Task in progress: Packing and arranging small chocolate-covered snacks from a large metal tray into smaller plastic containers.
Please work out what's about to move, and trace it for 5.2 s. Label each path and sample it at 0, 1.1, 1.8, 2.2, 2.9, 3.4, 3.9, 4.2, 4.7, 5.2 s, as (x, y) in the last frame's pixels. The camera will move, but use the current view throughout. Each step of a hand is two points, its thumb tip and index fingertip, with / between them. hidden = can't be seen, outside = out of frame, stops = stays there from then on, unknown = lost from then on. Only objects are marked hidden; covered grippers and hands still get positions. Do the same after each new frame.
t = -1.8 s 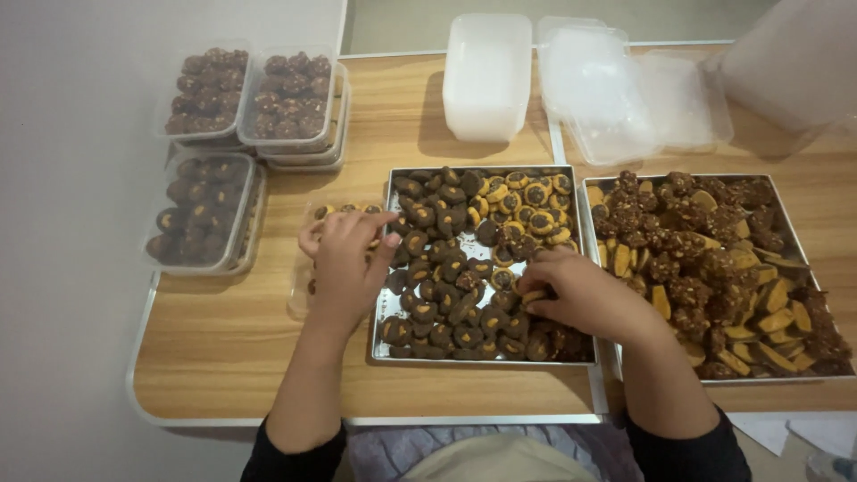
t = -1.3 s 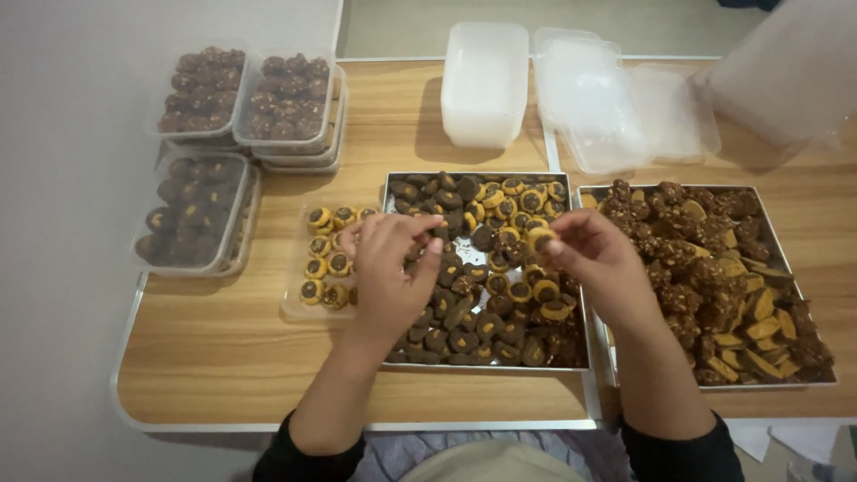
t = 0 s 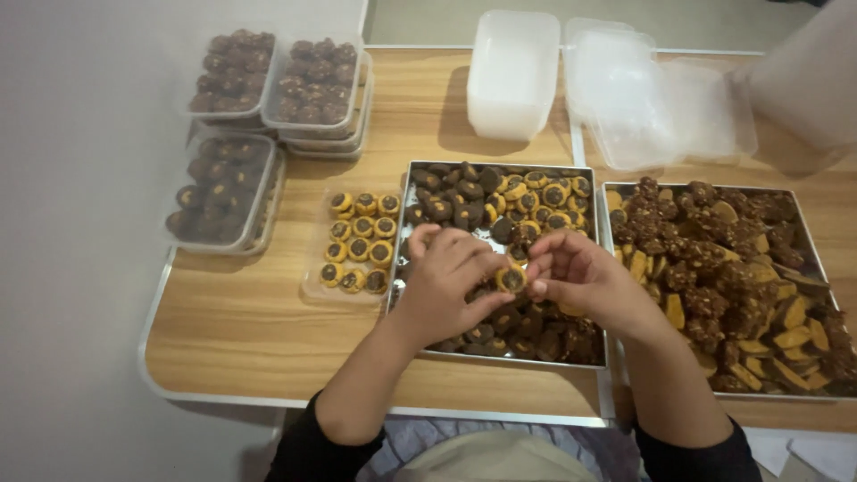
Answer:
round yellow cookie with chocolate center: (510, 278) (358, 222) stops
left hand: (519, 297)/(507, 263) (362, 236)/(349, 216) stops
right hand: (534, 290)/(532, 251) (544, 272)/(534, 241) stops

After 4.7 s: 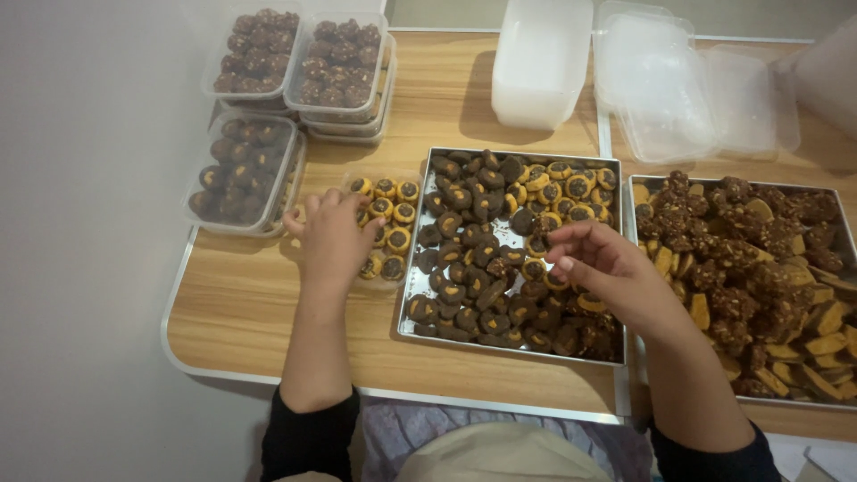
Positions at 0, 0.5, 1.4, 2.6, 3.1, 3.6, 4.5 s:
left hand: (381, 223)/(367, 204) (382, 223)/(369, 203) (380, 220)/(369, 208) (350, 212)/(362, 204) (344, 215)/(352, 192) stops

